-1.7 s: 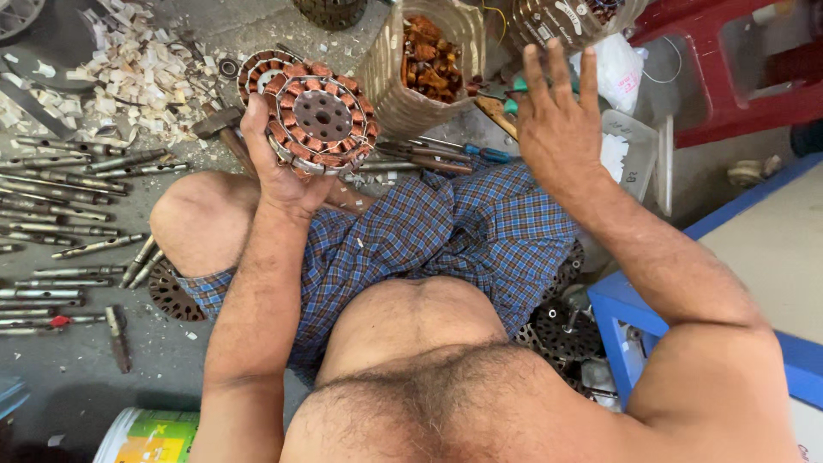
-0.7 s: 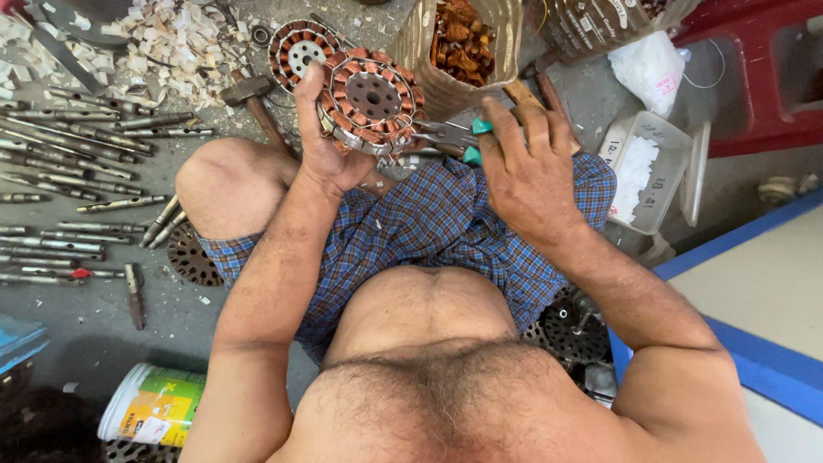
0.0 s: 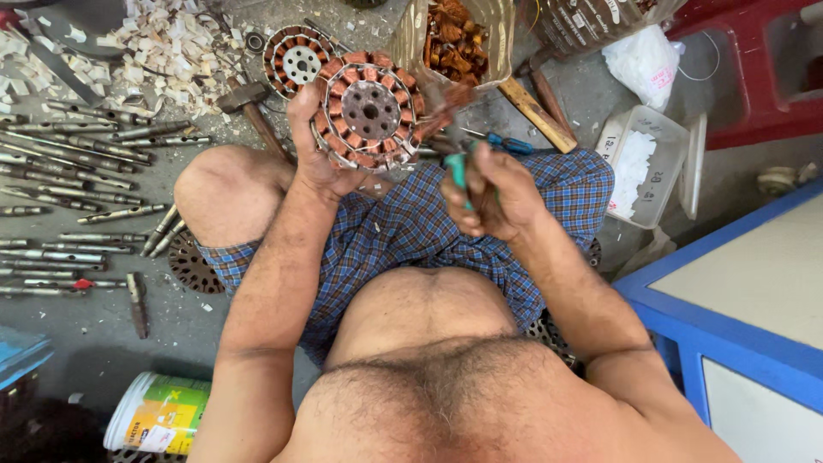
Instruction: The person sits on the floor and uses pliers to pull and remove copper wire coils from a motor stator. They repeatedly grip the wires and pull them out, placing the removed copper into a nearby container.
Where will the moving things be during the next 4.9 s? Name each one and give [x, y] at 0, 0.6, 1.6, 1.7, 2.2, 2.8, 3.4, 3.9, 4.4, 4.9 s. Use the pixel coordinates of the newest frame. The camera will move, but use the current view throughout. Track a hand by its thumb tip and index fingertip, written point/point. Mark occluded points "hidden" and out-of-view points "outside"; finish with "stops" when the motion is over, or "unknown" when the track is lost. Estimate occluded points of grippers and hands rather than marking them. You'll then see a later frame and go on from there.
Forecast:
motor stator with copper coils: [368, 112] [398, 78] [402, 35] [404, 38] [411, 48] [411, 67] [419, 71] [421, 70] [426, 74] [429, 80]
green-handled pliers: [454, 157] [526, 94] [519, 75] [517, 74] [518, 92] [672, 65] [520, 96] [565, 92] [497, 127] [640, 84]
left hand: [308, 91]/[375, 62] [348, 56]/[402, 24] [346, 17]/outside [354, 30]/outside [377, 55]/outside [374, 64]/outside [390, 76]/outside [391, 79]/outside [403, 92]/outside [410, 99]/outside
right hand: [481, 160]/[465, 185] [519, 113]/[527, 107] [529, 105]/[539, 85] [524, 110]/[535, 88] [523, 124]/[538, 106] [647, 99]/[611, 102] [518, 130]/[535, 103] [553, 122]/[537, 122] [510, 140]/[486, 149] [667, 102]/[624, 86]

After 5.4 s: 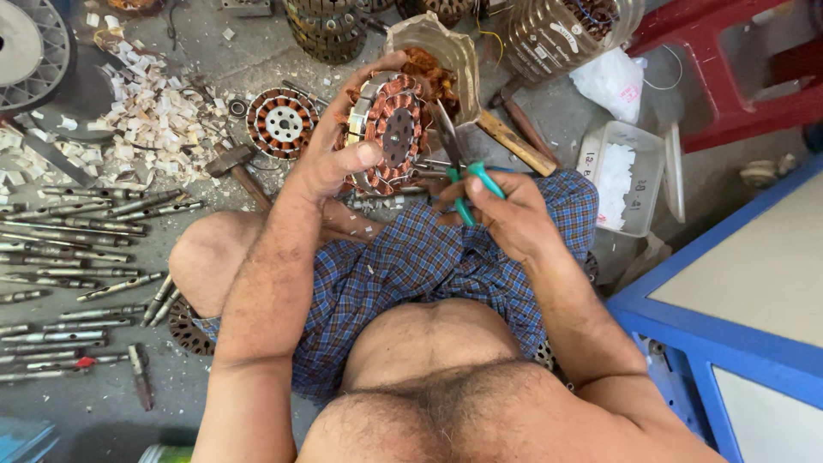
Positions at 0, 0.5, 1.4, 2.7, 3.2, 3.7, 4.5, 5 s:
motor stator with copper coils: [388, 132] [389, 135] [395, 138] [398, 134] [402, 130] [400, 133] [392, 138] [360, 115]
green-handled pliers: [459, 167] [448, 163] [453, 151] [438, 167] [441, 167] [445, 166] [738, 117] [463, 205]
left hand: [371, 156]/[395, 62] [374, 162]/[394, 64] [380, 165]/[400, 69] [399, 175]/[401, 71] [420, 190]/[409, 76] [407, 191]/[404, 76] [369, 166]/[399, 75] [298, 113]/[349, 82]
right hand: [477, 181]/[453, 191] [468, 175]/[439, 193] [471, 167]/[440, 186] [460, 177]/[426, 195] [463, 178]/[428, 193] [467, 181]/[439, 201] [734, 131]/[682, 104] [477, 228]/[452, 232]

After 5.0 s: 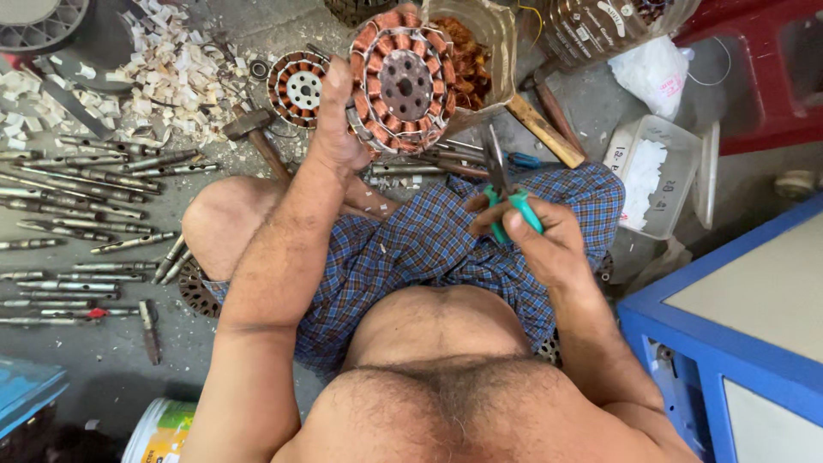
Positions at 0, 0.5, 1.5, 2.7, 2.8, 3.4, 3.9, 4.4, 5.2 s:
motor stator with copper coils: [401, 85] [396, 81] [399, 110] [425, 131] [418, 124] [445, 139] [467, 153] [500, 211] [513, 300]
green-handled pliers: [503, 190] [453, 214] [504, 193] [483, 213] [482, 208] [512, 269] stops
small copper wire coil: hidden hidden [443, 151] [467, 179] [463, 170] [476, 166] hidden hidden hidden
left hand: [340, 76]/[392, 49] [331, 71]/[386, 42] [320, 61]/[401, 55] [360, 76]/[428, 67] [355, 77]/[423, 67] [417, 150]/[461, 67] [442, 183]/[481, 89] [475, 220]/[509, 144] [482, 310]/[495, 232]
right hand: [513, 216]/[484, 217] [465, 239]/[439, 239] [509, 216]/[496, 218] [510, 214]/[494, 248] [514, 222]/[487, 243] [509, 182]/[499, 173] [480, 175]/[481, 188] [508, 228]/[506, 229] [547, 305]/[546, 300]

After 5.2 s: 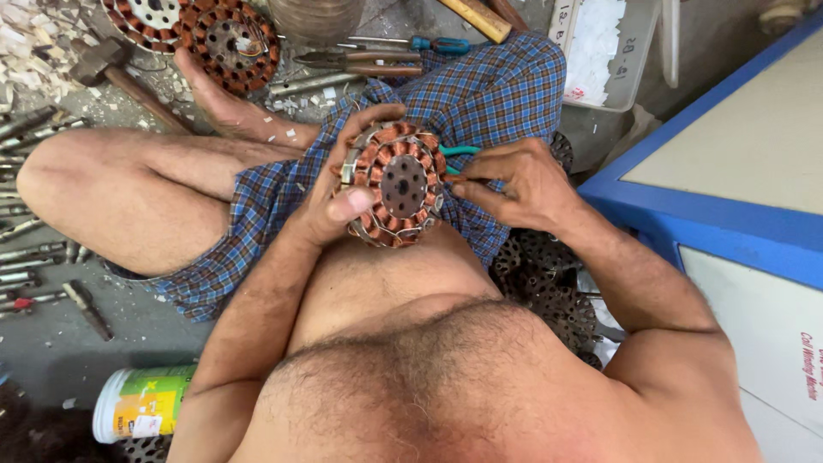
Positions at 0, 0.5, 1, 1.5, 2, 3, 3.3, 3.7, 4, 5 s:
motor stator with copper coils: [396, 185] [339, 172] [328, 180] [338, 186] stops
small copper wire coil: hidden [531, 50] [424, 66] [371, 82] [378, 70] [477, 24] [447, 40] [383, 93] [390, 97] [343, 108]
left hand: [358, 204]/[380, 113] [336, 179]/[323, 110] [338, 197]/[314, 129] [351, 122]/[345, 89] [355, 109]/[354, 90] outside outside [379, 119]/[377, 71] [374, 112]/[368, 91] [367, 144]/[332, 80]
right hand: [466, 186]/[467, 182] [544, 89]/[522, 98] [443, 94]/[442, 88] [388, 107]/[393, 104] [393, 94]/[390, 96] [484, 53]/[473, 65] [453, 66]/[447, 74] [393, 111]/[395, 105] [402, 114]/[395, 127] [373, 100]/[365, 77]

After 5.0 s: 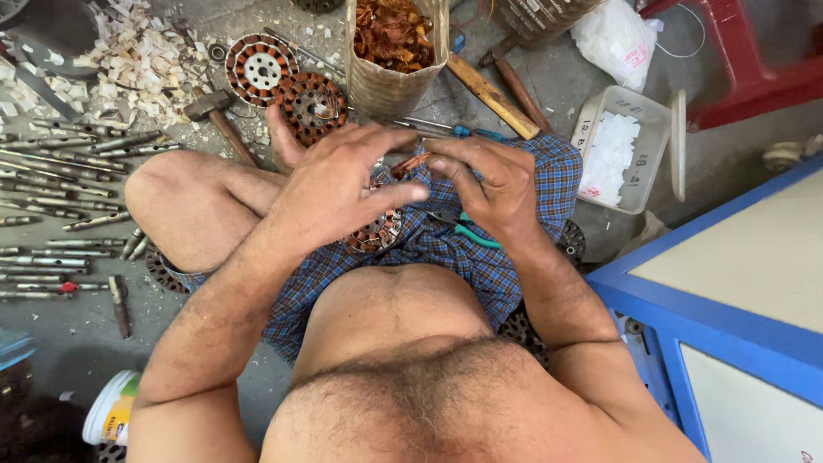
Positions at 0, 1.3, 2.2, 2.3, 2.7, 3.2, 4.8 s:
motor stator with copper coils: [375, 225] [375, 225] [375, 225] [375, 225] [375, 225] [375, 225] [382, 205]
small copper wire coil: [410, 163] [430, 168] [435, 172] [436, 171] [439, 172] [457, 196] hidden
left hand: [427, 195]/[408, 140] [408, 184]/[418, 157] [408, 180]/[418, 157] [413, 178]/[418, 156] [421, 175]/[425, 157] [426, 208]/[447, 184] [368, 210]/[345, 184]
right hand: [435, 162]/[433, 143] [422, 178]/[435, 159] [445, 156]/[437, 161] [442, 170]/[443, 154] [455, 155]/[441, 179] [474, 206]/[477, 187] unknown

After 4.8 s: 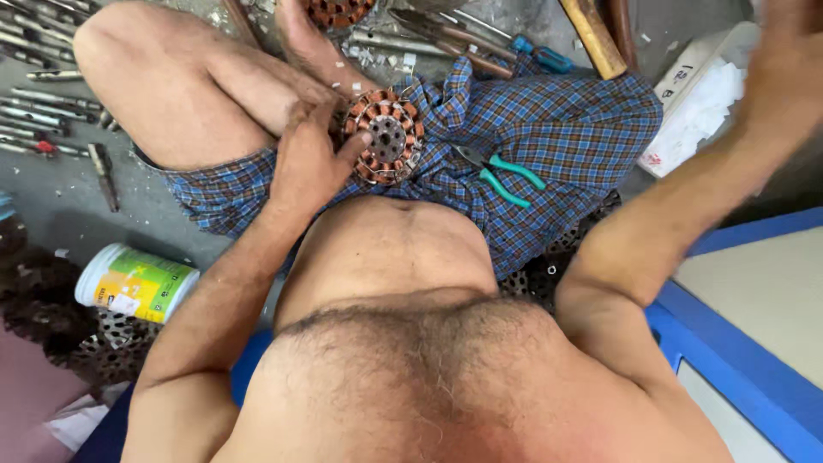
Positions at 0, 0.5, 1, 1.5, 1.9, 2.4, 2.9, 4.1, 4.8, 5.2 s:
motor stator with copper coils: [382, 136] [358, 140] [281, 15] outside outside outside outside outside outside outside
green-handled pliers: [495, 172] [451, 163] [453, 154] [515, 87] outside outside outside outside outside outside
left hand: [365, 140]/[338, 105] [364, 159]/[333, 92] [250, 46]/outside outside outside outside outside outside outside outside

